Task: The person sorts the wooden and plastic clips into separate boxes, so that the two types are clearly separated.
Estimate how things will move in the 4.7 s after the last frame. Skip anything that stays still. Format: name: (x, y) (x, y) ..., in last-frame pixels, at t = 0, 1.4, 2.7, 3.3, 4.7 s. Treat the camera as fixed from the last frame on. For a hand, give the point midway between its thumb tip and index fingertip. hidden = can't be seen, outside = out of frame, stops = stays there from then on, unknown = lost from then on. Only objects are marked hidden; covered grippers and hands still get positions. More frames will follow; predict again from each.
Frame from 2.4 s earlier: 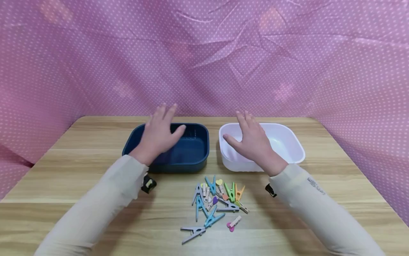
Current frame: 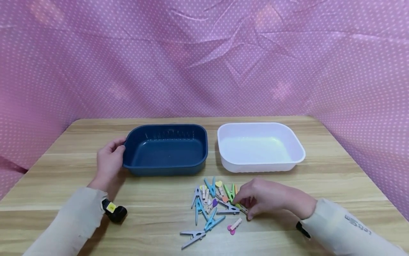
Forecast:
wooden clip with bright yellow heart: (242, 208) (237, 204) (216, 182) (207, 160) (190, 152)
right hand: (236, 213) (232, 206) (214, 183) (206, 163) (192, 138)

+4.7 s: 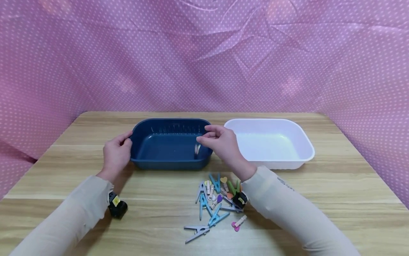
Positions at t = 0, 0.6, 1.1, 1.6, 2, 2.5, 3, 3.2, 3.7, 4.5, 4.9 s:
right hand: (198, 133) (205, 132) (211, 131) (218, 141) (229, 150) (236, 165) (234, 188) (234, 196) (236, 209) (238, 225) (236, 227)

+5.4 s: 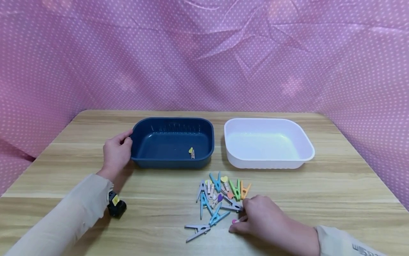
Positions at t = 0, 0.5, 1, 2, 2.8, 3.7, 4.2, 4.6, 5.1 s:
wooden clip with pink heart: (239, 220) (240, 220) (242, 220) (240, 206) (228, 191) (219, 183) (217, 173) (214, 169) (211, 159)
right hand: (234, 225) (236, 223) (237, 224) (236, 208) (221, 190) (215, 179) (212, 171) (210, 168) (206, 160)

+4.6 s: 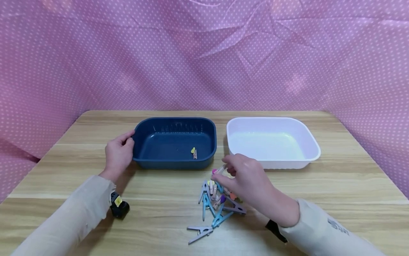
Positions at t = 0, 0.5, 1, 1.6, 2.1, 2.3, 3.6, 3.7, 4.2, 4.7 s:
wooden clip with pink heart: (219, 171) (215, 161) (212, 151) (205, 139) (202, 134) (201, 135) (202, 155) stops
right hand: (214, 170) (210, 162) (207, 151) (200, 139) (198, 135) (197, 133) (206, 143) (207, 145) (211, 155) (215, 169)

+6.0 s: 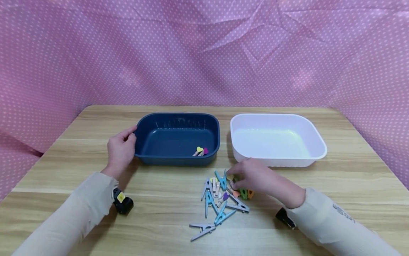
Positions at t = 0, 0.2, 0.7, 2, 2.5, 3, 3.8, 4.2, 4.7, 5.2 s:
wooden clip with pale yellow heart: (231, 182) (232, 182) (230, 182) (229, 181) (227, 178) (228, 172) (230, 159) (227, 149) (218, 135) (207, 130)
right hand: (225, 182) (225, 183) (226, 184) (224, 182) (222, 179) (223, 174) (225, 161) (223, 150) (213, 136) (202, 131)

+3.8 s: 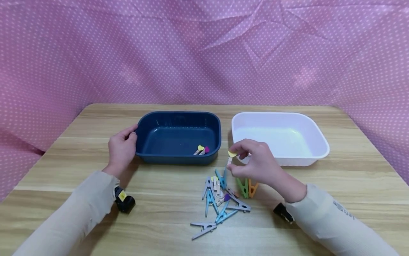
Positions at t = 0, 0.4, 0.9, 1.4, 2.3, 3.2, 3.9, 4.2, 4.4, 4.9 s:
wooden clip with pale yellow heart: (231, 158) (228, 147) (219, 133) (207, 128) (202, 150) stops
right hand: (226, 160) (223, 149) (214, 134) (203, 129) (203, 127) (204, 137) (209, 154) (212, 162) (213, 166) (216, 177)

